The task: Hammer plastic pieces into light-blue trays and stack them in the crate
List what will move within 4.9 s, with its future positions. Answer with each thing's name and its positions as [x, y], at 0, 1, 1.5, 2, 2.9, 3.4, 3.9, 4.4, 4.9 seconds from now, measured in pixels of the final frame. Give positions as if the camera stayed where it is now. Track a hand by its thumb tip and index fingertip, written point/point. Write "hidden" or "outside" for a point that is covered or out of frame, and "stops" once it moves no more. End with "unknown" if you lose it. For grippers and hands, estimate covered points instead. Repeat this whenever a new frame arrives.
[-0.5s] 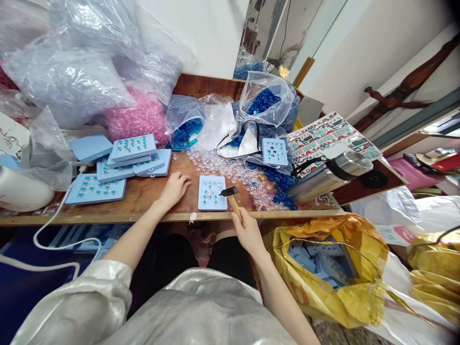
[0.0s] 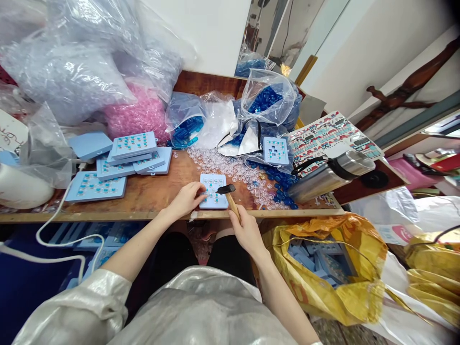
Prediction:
wooden-handled hammer: [232, 203] [220, 201] [243, 202] stops
left hand: [207, 196]/[206, 194] [205, 197]/[207, 190] [208, 190]/[212, 184] [199, 171]/[202, 169] [202, 172]/[208, 171] [210, 186]/[212, 182] [217, 199]/[217, 192] [218, 198]/[219, 191] [216, 197]/[218, 195]
right hand: [232, 212]/[228, 211] [221, 209]/[221, 207] [241, 209]/[238, 207] [245, 206]/[242, 204] stops

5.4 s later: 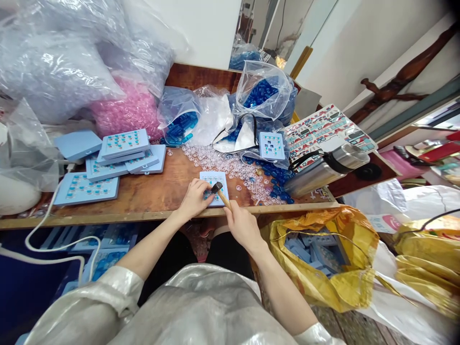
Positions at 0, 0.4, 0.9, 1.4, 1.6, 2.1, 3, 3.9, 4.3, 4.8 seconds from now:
wooden-handled hammer: [225, 200] [237, 200] [238, 203] [222, 201] [224, 197] [227, 198] [242, 202] [244, 200] [244, 204] [241, 204]
left hand: [214, 195]/[213, 192] [202, 197]/[203, 193] [204, 193]/[209, 191] [205, 194]/[206, 190] [207, 194]/[206, 192] [196, 180]/[202, 174] [218, 191]/[218, 188] [205, 175]/[212, 171] [196, 174]/[199, 173] [199, 183]/[197, 180]
right hand: [228, 208]/[228, 207] [236, 209]/[234, 206] [237, 211]/[235, 208] [223, 210]/[223, 207] [223, 207]/[223, 204] [226, 207]/[224, 205] [240, 211]/[237, 208] [242, 208]/[239, 207] [242, 213]/[239, 209] [239, 211]/[237, 209]

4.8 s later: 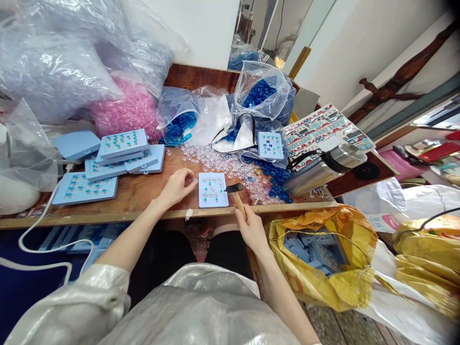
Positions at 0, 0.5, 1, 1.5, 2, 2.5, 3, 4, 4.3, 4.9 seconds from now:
wooden-handled hammer: [239, 202] [230, 203] [230, 204] [227, 202] [238, 193] [236, 195] [235, 196] [238, 193] [238, 194] [239, 196]
long blue plastic piece: hidden hidden hidden hidden [187, 135] [203, 159] [212, 181] stops
long blue plastic piece: hidden hidden hidden hidden hidden hidden hidden [180, 141] [212, 188] [216, 195]
left hand: [197, 182]/[195, 179] [207, 200]/[208, 198] [205, 201]/[206, 198] [204, 201]/[207, 197] [182, 145]/[187, 137] [199, 163]/[202, 158] [208, 183]/[210, 180] [183, 145]/[185, 141] [217, 188]/[214, 186] [219, 199]/[219, 191]
right hand: [237, 210]/[235, 207] [229, 213]/[226, 210] [229, 214]/[226, 210] [227, 213]/[224, 208] [235, 201]/[233, 200] [235, 202]/[232, 199] [234, 203]/[231, 202] [235, 197]/[231, 195] [235, 197]/[230, 195] [236, 202]/[232, 198]

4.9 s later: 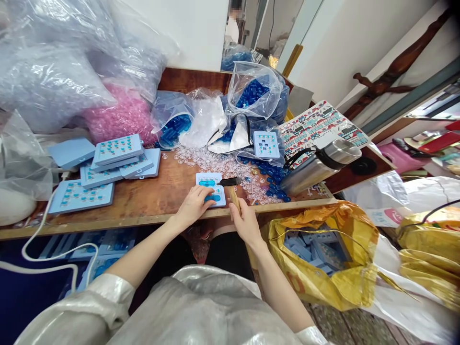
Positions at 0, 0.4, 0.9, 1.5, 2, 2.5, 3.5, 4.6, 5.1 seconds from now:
wooden-handled hammer: [234, 198] [235, 202] [256, 203] [259, 202] [258, 201] [231, 194] [243, 191] [243, 195] [243, 197]
small blue plastic piece: hidden hidden hidden hidden [225, 173] [204, 188] [204, 187] hidden hidden
left hand: [215, 202]/[215, 193] [216, 201]/[216, 193] [232, 186]/[234, 181] [251, 162]/[251, 160] [225, 175]/[227, 172] [204, 188]/[207, 187] [215, 152]/[219, 150] [218, 188]/[221, 183] [225, 195]/[224, 187]
right hand: [231, 205]/[228, 200] [233, 210]/[230, 206] [253, 208]/[249, 203] [256, 207]/[252, 209] [256, 205]/[251, 206] [230, 202]/[226, 197] [240, 194]/[234, 192] [240, 197]/[234, 195] [240, 199]/[235, 197]

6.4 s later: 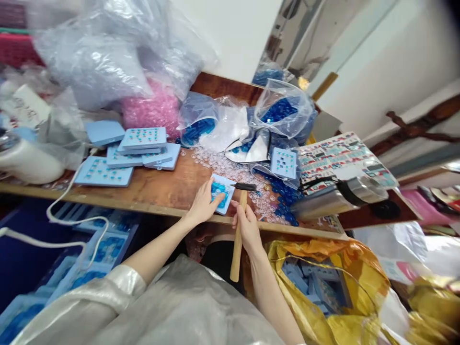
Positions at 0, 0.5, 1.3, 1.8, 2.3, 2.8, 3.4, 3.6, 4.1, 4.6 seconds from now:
wooden-handled hammer: [242, 205] [228, 213] [222, 212] [222, 210] [224, 206] [227, 209] [240, 214] [245, 213] [253, 214] [248, 213]
light-blue tray: [221, 194] [192, 215] [49, 277] [55, 275] [44, 270] hidden hidden hidden hidden hidden
light-blue tray: [144, 137] [144, 137] [144, 137] [144, 137] [144, 137] [149, 136] [199, 184] [217, 196] stops
left hand: [220, 194]/[212, 176] [181, 222]/[179, 194] [61, 271]/[38, 262] [63, 270]/[55, 265] [51, 309]/[55, 312] [159, 146]/[159, 135] [206, 189]/[208, 179] [223, 208]/[220, 191] [212, 172]/[215, 175] [210, 186]/[215, 184]
right hand: [239, 204]/[233, 202] [222, 213]/[221, 211] [217, 213]/[217, 211] [216, 210]/[217, 208] [219, 208]/[218, 208] [223, 210]/[219, 209] [235, 216]/[230, 215] [242, 215]/[236, 214] [249, 216]/[244, 215] [245, 214]/[240, 215]

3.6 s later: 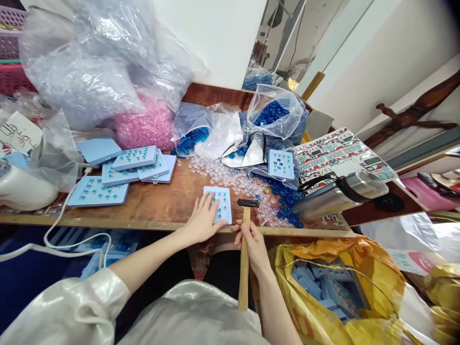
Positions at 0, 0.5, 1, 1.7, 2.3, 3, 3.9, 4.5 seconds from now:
wooden-handled hammer: [247, 221] [255, 222] [250, 221] [227, 194] [230, 200] [232, 207] [227, 200] [239, 208]
left hand: [223, 217]/[219, 200] [209, 181]/[213, 184] [209, 196]/[213, 194] [208, 193]/[209, 190] [193, 173]/[198, 171] [189, 192]/[191, 192] [209, 195]/[212, 183] [197, 175]/[199, 174]
right hand: [244, 224]/[238, 223] [251, 224]/[246, 223] [247, 223]/[242, 223] [226, 202]/[224, 201] [230, 207]/[227, 207] [231, 214]/[227, 211] [226, 209]/[223, 205] [238, 214]/[234, 217]

